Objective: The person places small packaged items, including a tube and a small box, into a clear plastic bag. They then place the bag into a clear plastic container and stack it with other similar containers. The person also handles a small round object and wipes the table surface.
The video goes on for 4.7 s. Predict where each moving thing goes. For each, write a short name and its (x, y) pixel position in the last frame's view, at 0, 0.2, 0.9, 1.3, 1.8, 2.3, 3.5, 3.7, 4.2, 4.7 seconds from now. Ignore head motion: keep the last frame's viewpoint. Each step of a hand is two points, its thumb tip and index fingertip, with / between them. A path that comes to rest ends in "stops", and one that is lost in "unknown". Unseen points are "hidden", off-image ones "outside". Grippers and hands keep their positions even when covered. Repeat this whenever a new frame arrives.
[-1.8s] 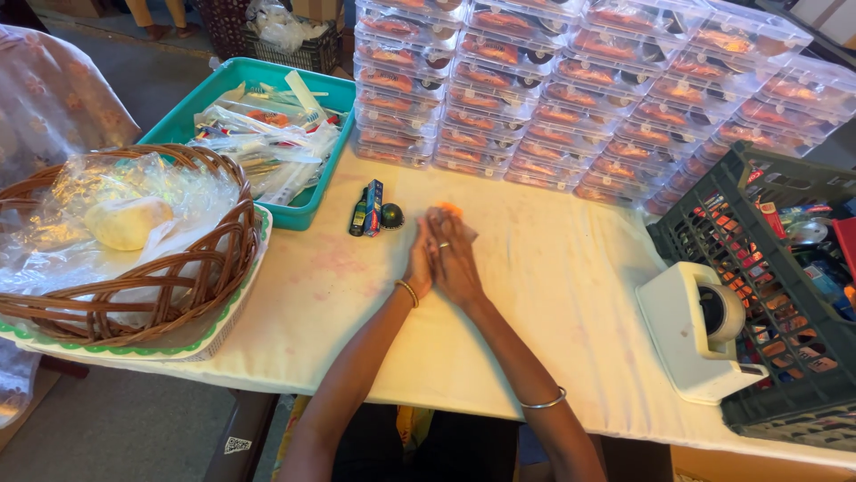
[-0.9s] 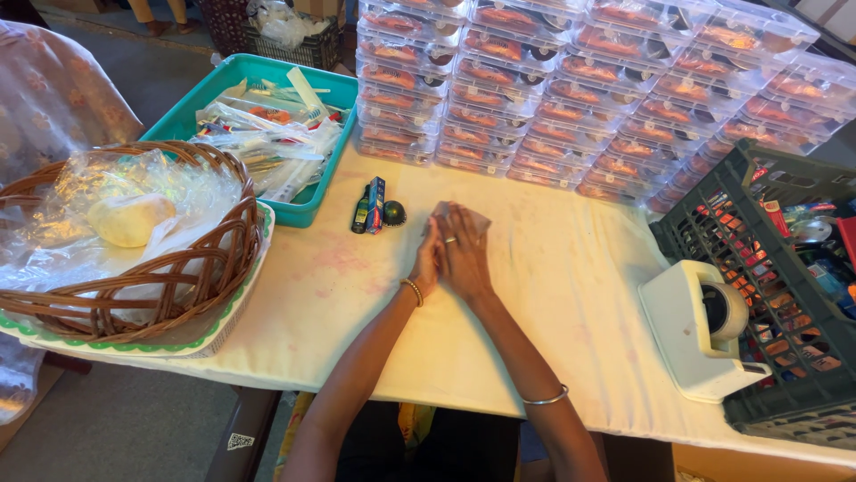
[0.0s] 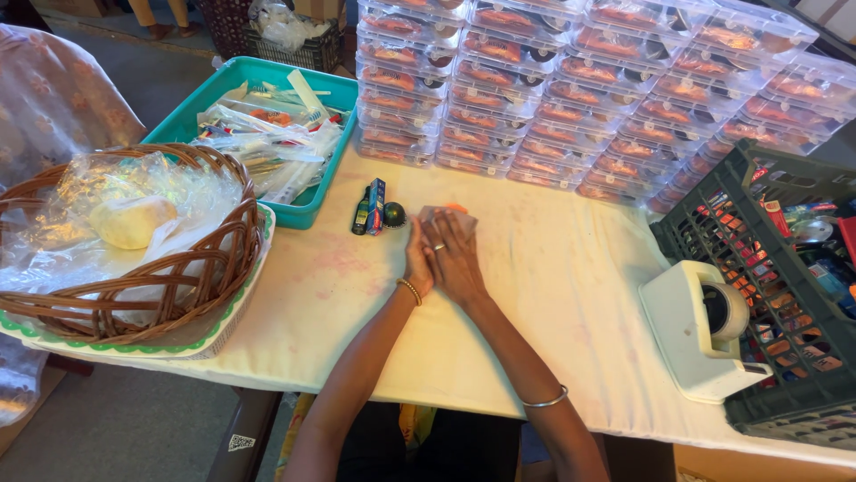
orange biscuit packet: (452, 214) (452, 221) (452, 249) (452, 265) (456, 237) (421, 221) (379, 229) stops
small brown cloth: (449, 222) (464, 226) (441, 225) (455, 236) (490, 239) (569, 250) stops
clear plastic bag: hidden hidden hidden hidden hidden hidden hidden hidden (133, 159) (326, 105)
left hand: (409, 215)/(440, 213) (432, 237)/(443, 255) (401, 216)/(443, 213) (461, 238)/(470, 248) (466, 241)/(466, 235) (426, 219)/(418, 193) (169, 97)/(173, 93) (164, 153)/(180, 120) (132, 108)/(132, 105) (324, 93)/(330, 75)
right hand: (429, 251)/(428, 222) (446, 240)/(450, 218) (427, 255)/(423, 225) (460, 241)/(462, 226) (511, 216)/(504, 238) (525, 225)/(564, 201) (480, 229)/(493, 215) (481, 229)/(493, 217) (482, 230)/(494, 216) (478, 220)/(497, 201)

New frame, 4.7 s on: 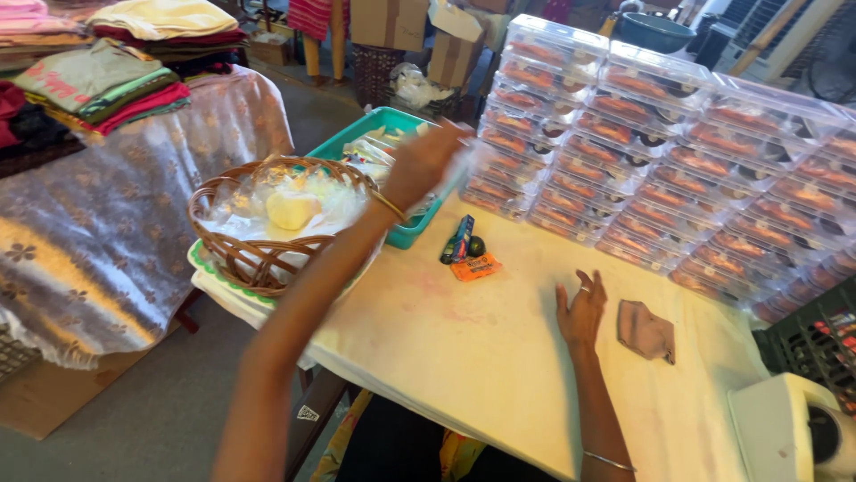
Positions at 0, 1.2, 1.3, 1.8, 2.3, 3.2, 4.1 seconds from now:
clear plastic bag: (459, 158) (540, 296) (540, 297) (537, 279) (537, 280) (531, 283) (527, 313)
left hand: (460, 149)/(468, 136) (520, 277)/(519, 280) (521, 275)/(516, 277) (516, 276)/(513, 271) (510, 273)/(511, 268) (493, 259)/(492, 256) (512, 281)/(524, 275)
right hand: (559, 286)/(582, 272) (571, 284)/(559, 291) (560, 284)/(573, 286) (542, 287)/(583, 263) (571, 288)/(576, 284) (574, 289)/(579, 286) (546, 292)/(566, 284)

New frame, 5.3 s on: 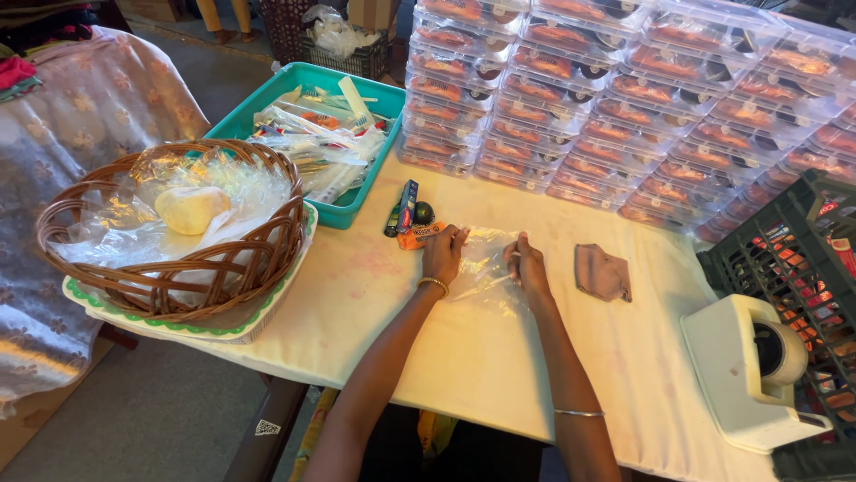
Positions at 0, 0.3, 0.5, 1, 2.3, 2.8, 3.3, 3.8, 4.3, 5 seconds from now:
clear plastic bag: (484, 268) (486, 291) (477, 298) (478, 284) (496, 248) (510, 246) (496, 251) (494, 266) stops
left hand: (466, 228)/(460, 241) (479, 241)/(479, 240) (481, 247)/(481, 247) (473, 233)/(468, 237) (479, 246)/(478, 238) (486, 249)/(485, 250) (477, 264)/(461, 226) (483, 270)/(463, 235) (499, 282)/(489, 246) (498, 308)/(473, 244)
right hand: (526, 230)/(508, 256) (505, 240)/(528, 219) (482, 250)/(488, 244) (488, 246)/(498, 265) (511, 247)/(507, 253) (544, 234)/(531, 255) (483, 271)/(481, 267) (488, 257)/(497, 236) (490, 269)/(498, 242) (521, 261)/(518, 239)

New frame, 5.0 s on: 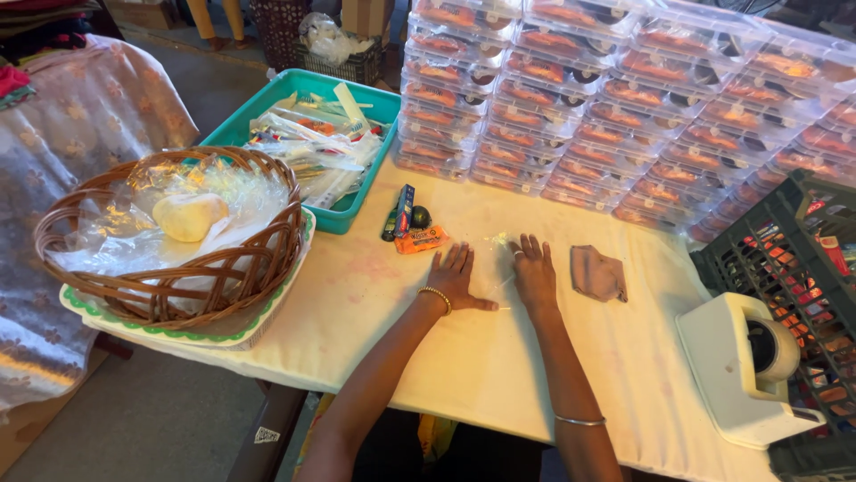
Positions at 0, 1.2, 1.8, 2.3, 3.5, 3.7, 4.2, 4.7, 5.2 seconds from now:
clear plastic bag: (495, 272) (495, 264) (493, 236) (495, 235) (504, 265) (499, 265) (491, 265) (492, 260) (487, 257)
left hand: (495, 312)/(468, 248) (503, 306)/(475, 245) (497, 260)/(449, 213) (478, 246)/(475, 248) (484, 246)/(483, 242) (480, 239)/(469, 236) (469, 227)/(457, 231) (474, 252)/(470, 250) (461, 237)/(458, 242)
right hand: (517, 264)/(514, 242) (497, 249)/(521, 225) (531, 237)/(537, 239) (523, 233)/(534, 241) (555, 230)/(556, 237) (557, 230)/(553, 234) (534, 235)/(539, 243) (543, 233)/(537, 246) (515, 241)/(513, 261)

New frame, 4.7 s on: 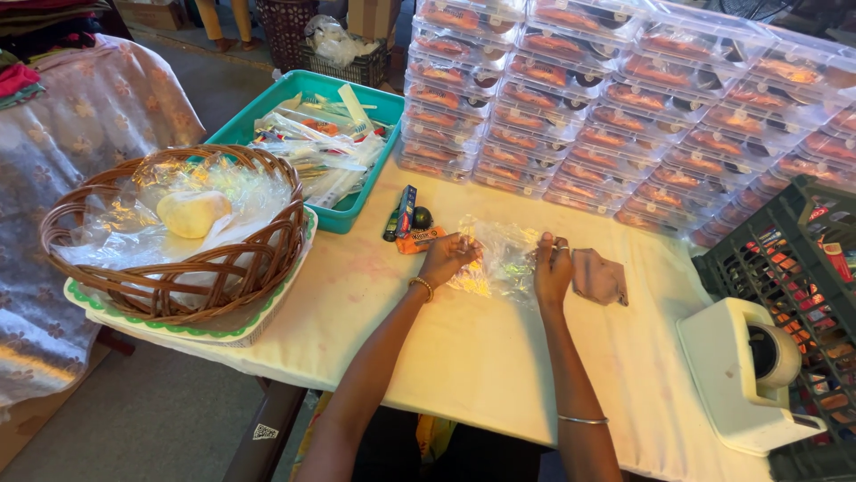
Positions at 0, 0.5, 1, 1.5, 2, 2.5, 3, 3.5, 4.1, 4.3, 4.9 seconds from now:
clear plastic bag: (496, 260) (492, 257) (505, 254) (514, 250) (515, 255) (509, 266) (492, 265) (502, 260) (498, 260) (500, 265) (495, 270)
left hand: (478, 252)/(475, 249) (466, 236)/(463, 241) (484, 263)/(475, 255) (486, 261)/(479, 249) (487, 276)/(475, 271) (467, 288)/(442, 240) (485, 290)/(443, 243) (480, 277)/(482, 274) (476, 249)/(473, 221) (495, 287)/(486, 257) (505, 304)/(483, 250)
right hand: (548, 234)/(542, 246) (520, 241)/(517, 262) (543, 242)/(543, 236) (548, 238)/(546, 251) (559, 239)/(560, 254) (476, 261)/(472, 252) (485, 259)/(497, 241) (500, 254)/(545, 220) (524, 257)/(537, 259) (513, 260)/(529, 239) (493, 258)/(509, 235)

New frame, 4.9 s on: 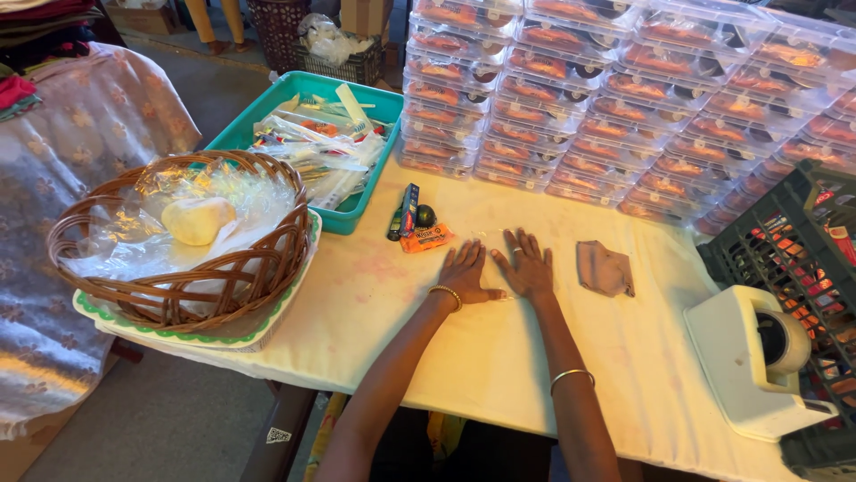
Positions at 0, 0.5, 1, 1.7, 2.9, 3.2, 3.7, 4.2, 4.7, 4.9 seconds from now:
clear plastic bag: (494, 264) (504, 262) (498, 220) (480, 234) (481, 238) (474, 243) (478, 244) (483, 252) (481, 256) (485, 274)
left hand: (504, 298)/(481, 244) (499, 317)/(486, 248) (483, 239)/(450, 206) (444, 218)/(455, 219) (447, 221)/(456, 219) (435, 214)/(444, 218) (431, 213)/(442, 211) (463, 225)/(447, 192) (475, 239)/(446, 192) (458, 238)/(479, 228)
right hand: (491, 252)/(507, 228) (519, 251)/(553, 224) (519, 240)/(527, 230) (514, 239)/(527, 244) (518, 234)/(528, 234) (516, 238)/(518, 237) (532, 244)/(512, 234) (505, 253)/(477, 232) (492, 246)/(469, 224) (459, 265)/(468, 223)

